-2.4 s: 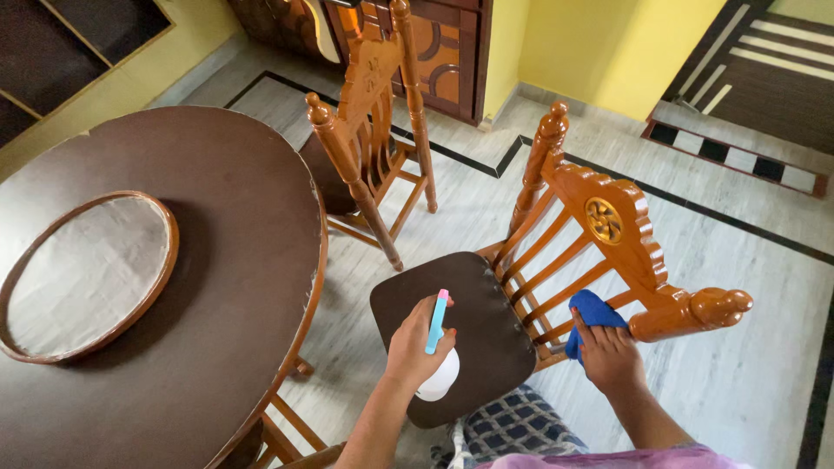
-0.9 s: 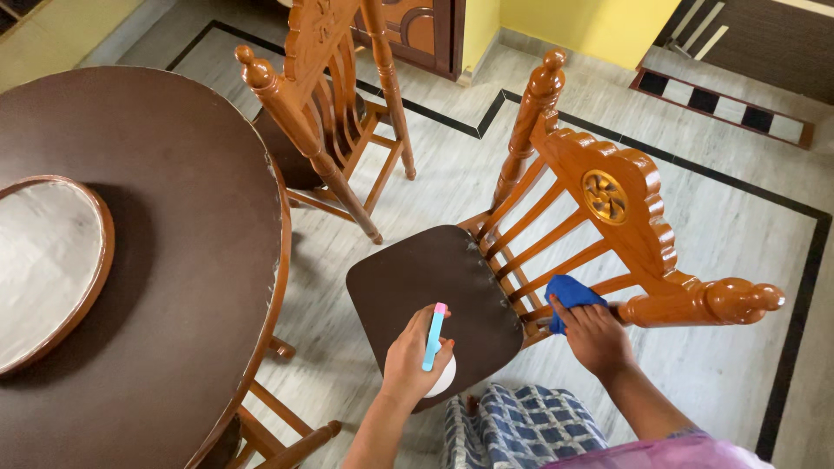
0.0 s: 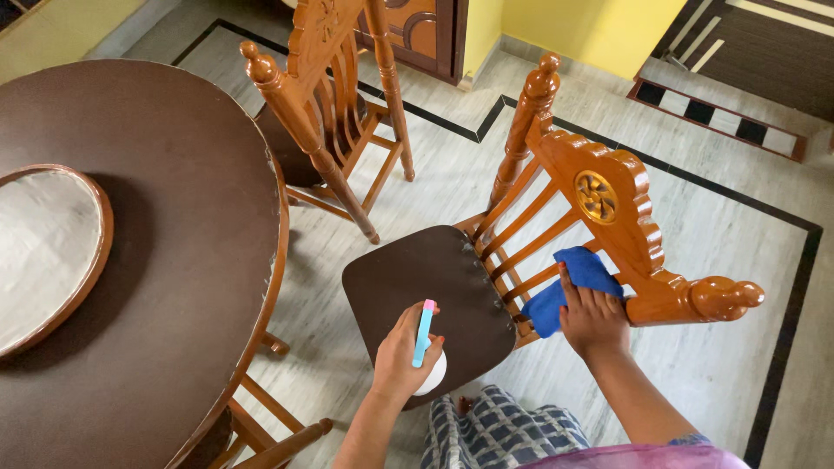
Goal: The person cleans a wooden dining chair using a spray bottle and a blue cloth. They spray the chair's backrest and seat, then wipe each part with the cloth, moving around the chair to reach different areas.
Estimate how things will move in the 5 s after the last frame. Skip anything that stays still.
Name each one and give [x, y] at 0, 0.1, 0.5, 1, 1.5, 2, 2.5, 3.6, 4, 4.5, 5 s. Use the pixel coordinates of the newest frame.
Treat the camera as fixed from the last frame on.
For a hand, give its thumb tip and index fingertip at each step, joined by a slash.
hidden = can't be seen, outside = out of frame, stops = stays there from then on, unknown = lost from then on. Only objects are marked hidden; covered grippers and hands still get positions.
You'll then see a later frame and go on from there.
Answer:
white spray bottle with blue and pink trigger: [426, 357] [427, 357] [428, 363] [427, 373] [425, 373] [426, 375] [430, 371] [443, 374] [440, 378] [434, 373] [421, 370]
blue cloth: [571, 287] [567, 288] [547, 299] [539, 299] [575, 277] [551, 292] [547, 297] [585, 308] [602, 303] [605, 260] [588, 220]
left hand: [439, 340]/[432, 308] [440, 339]/[434, 308] [442, 345]/[435, 313] [441, 354]/[434, 323] [438, 355]/[431, 323] [439, 355]/[432, 323] [445, 354]/[438, 323] [458, 356]/[452, 322] [457, 360]/[451, 323] [450, 356]/[443, 321] [438, 353]/[431, 319]
right hand: [561, 311]/[566, 267] [557, 309]/[559, 267] [554, 319]/[542, 282] [539, 325]/[531, 283] [568, 306]/[574, 263] [562, 316]/[552, 278] [558, 327]/[545, 287] [596, 335]/[584, 297] [597, 333]/[586, 293] [577, 293]/[595, 238] [563, 247]/[571, 197]

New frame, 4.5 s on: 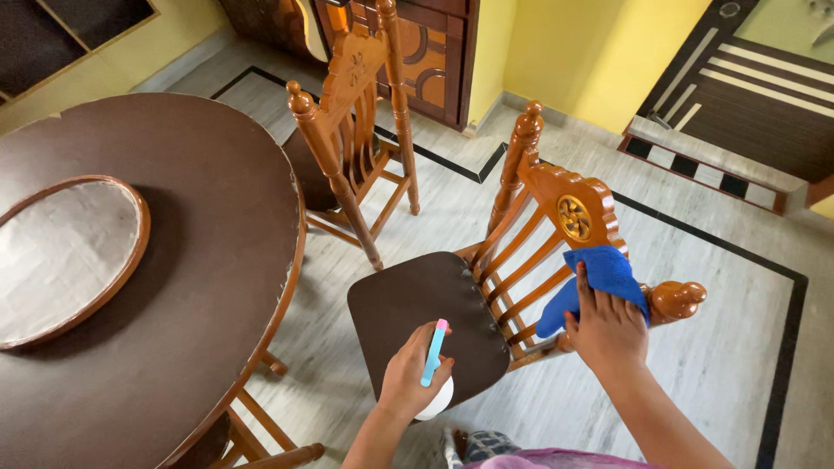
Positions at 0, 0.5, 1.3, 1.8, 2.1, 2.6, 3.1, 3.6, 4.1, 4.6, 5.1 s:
white spray bottle with blue and pink trigger: [434, 378] [422, 374] [399, 364] [388, 374] [386, 371] [395, 362] [395, 363] [383, 379] [367, 388] [379, 375] [391, 369]
blue cloth: [594, 284] [579, 249] [529, 229] [519, 269] [526, 274] [544, 278] [556, 307] [581, 308] [588, 316] [608, 296] [602, 267]
left hand: [450, 362]/[445, 329] [439, 359]/[434, 328] [413, 348]/[407, 318] [402, 358]/[395, 326] [400, 355]/[393, 324] [412, 346]/[404, 314] [413, 348]/[409, 317] [403, 364]/[402, 331] [388, 372]/[388, 339] [397, 361]/[395, 328] [408, 356]/[404, 325]
right hand: [569, 315]/[585, 264] [558, 273]/[564, 227] [519, 244]/[514, 204] [517, 287]/[508, 246] [528, 298]/[522, 253] [545, 312]/[545, 266] [554, 345]/[558, 298] [570, 344]/[587, 301] [606, 359]/[598, 312] [633, 327]/[610, 285] [613, 289]/[601, 256]

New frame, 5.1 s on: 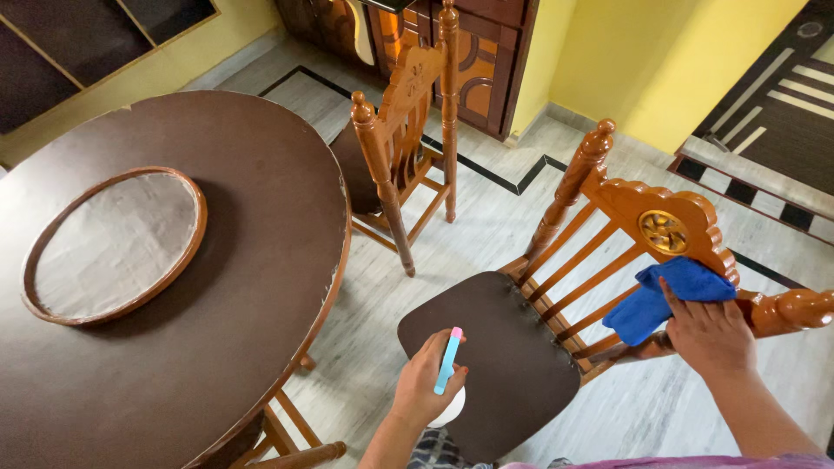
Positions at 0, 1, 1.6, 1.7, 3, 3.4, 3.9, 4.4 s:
white spray bottle with blue and pink trigger: [446, 384] [471, 401] [439, 428] [430, 431] [429, 403] [427, 403] [427, 397] [431, 395]
blue cloth: [667, 294] [624, 315] [644, 333] [638, 341] [539, 378] [536, 372] [526, 370] [521, 369]
left hand: [464, 372]/[461, 340] [487, 390]/[485, 356] [458, 419]/[461, 383] [447, 424]/[453, 390] [441, 394]/[442, 372] [441, 382]/[442, 367] [439, 376]/[445, 351] [445, 377]/[450, 353]
right hand: [679, 319]/[668, 282] [634, 341]/[621, 303] [638, 374]/[637, 329] [626, 386]/[626, 341] [519, 393]/[544, 371] [510, 383]/[527, 365] [505, 382]/[528, 352] [515, 372]/[548, 356]

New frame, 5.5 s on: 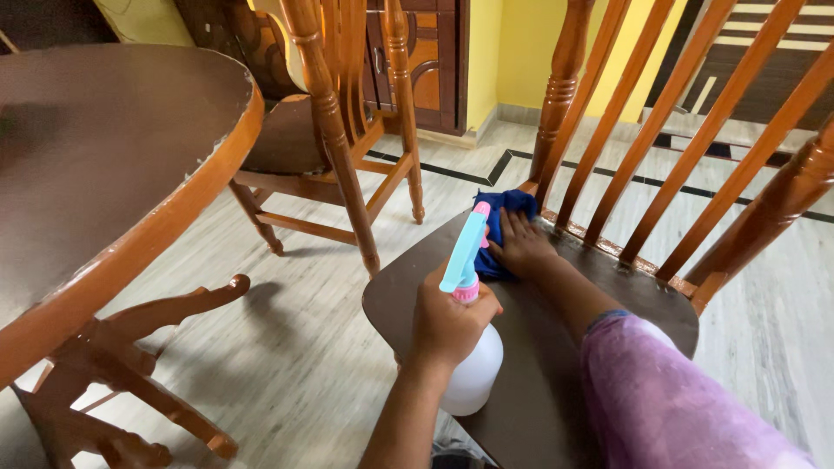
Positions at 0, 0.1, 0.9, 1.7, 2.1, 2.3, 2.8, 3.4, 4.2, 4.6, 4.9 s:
white spray bottle with blue and pink trigger: [468, 326] [465, 325] [468, 329] [465, 328] [466, 328] [465, 328] [464, 325] [451, 341] [432, 340] [453, 305] [435, 278]
blue cloth: [500, 224] [503, 237] [637, 309] [617, 325] [565, 400] [564, 390] [587, 320] [600, 266] [491, 335] [510, 362] [501, 287]
left hand: [490, 295]/[487, 242] [488, 297]/[484, 238] [484, 298]/[484, 304] [483, 299]/[483, 306] [483, 300]/[484, 305] [482, 301]/[484, 306] [480, 299]/[482, 307] [468, 313]/[472, 268] [462, 298]/[459, 294] [487, 261]/[487, 252] [462, 238]/[466, 220]
right hand: [488, 243]/[506, 208] [499, 258]/[508, 222] [628, 323]/[636, 272] [592, 352]/[587, 314] [536, 435]/[528, 390] [554, 417]/[538, 379] [580, 331]/[566, 300] [582, 272]/[582, 243] [467, 379]/[448, 337] [457, 368]/[447, 343] [488, 304]/[486, 267]

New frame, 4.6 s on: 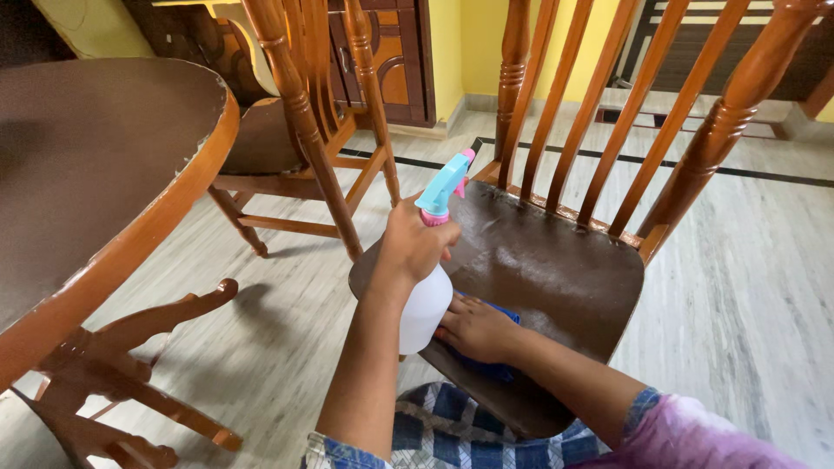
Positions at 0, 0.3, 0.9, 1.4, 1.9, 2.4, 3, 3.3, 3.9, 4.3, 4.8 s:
white spray bottle with blue and pink trigger: [425, 271] [408, 251] [402, 242] [403, 242] [402, 242] [402, 236] [406, 233] [407, 230] [410, 231] stops
blue cloth: [485, 326] [474, 262] [489, 236] [448, 248] [445, 230] [474, 204] [438, 210] [482, 207] [538, 234] [564, 255] [546, 263]
left hand: [451, 230]/[451, 223] [429, 213]/[431, 198] [410, 211]/[410, 211] [411, 210]/[412, 212] [413, 209]/[411, 209] [412, 202]/[411, 205] [416, 200]/[414, 204] [416, 199]/[415, 198] [418, 199]/[417, 199] stops
right hand: [438, 336]/[428, 316] [464, 279]/[459, 246] [473, 250]/[473, 219] [428, 263]/[417, 236] [429, 245]/[426, 216] [459, 214]/[463, 185] [426, 224]/[426, 195] [474, 214]/[478, 186] [528, 245]/[531, 217] [557, 268]/[553, 236] [540, 286]/[534, 251]

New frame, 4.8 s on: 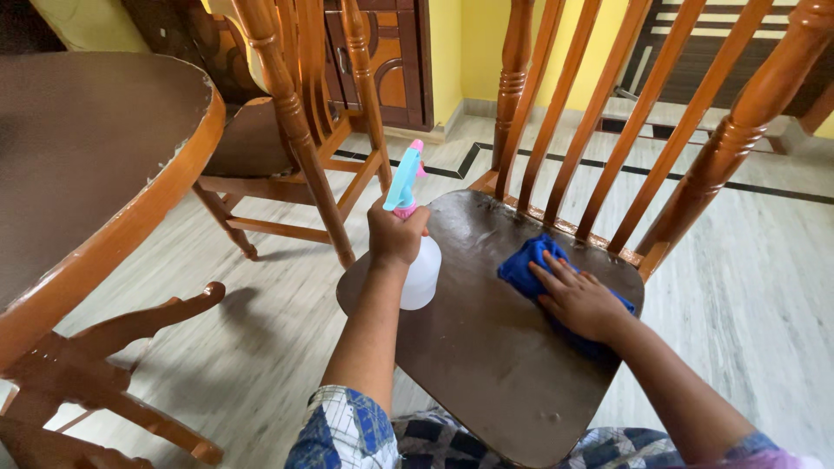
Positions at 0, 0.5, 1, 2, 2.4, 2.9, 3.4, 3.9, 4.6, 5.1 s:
white spray bottle with blue and pink trigger: [412, 241] [415, 241] [414, 242] [418, 242] [417, 242] [412, 240] [416, 241] [414, 242] [347, 251] [350, 250]
blue cloth: [547, 276] [481, 341] [549, 290] [523, 337] [518, 300] [550, 254] [459, 329] [439, 333] [483, 246] [456, 248]
left hand: [423, 207]/[420, 207] [425, 207]/[421, 210] [421, 210]/[421, 209] [427, 210]/[424, 215] [425, 211]/[424, 211] [421, 210]/[419, 211] [424, 209]/[422, 212] [422, 210]/[420, 212] [349, 224]/[353, 211] [354, 221]/[351, 226]
right hand: [540, 300]/[535, 263] [477, 379]/[465, 333] [544, 309]/[538, 273] [518, 376]/[505, 327] [518, 326]/[509, 287] [538, 272]/[537, 238] [458, 370]/[442, 324] [451, 362]/[427, 322] [473, 258]/[475, 226] [442, 262]/[443, 226]

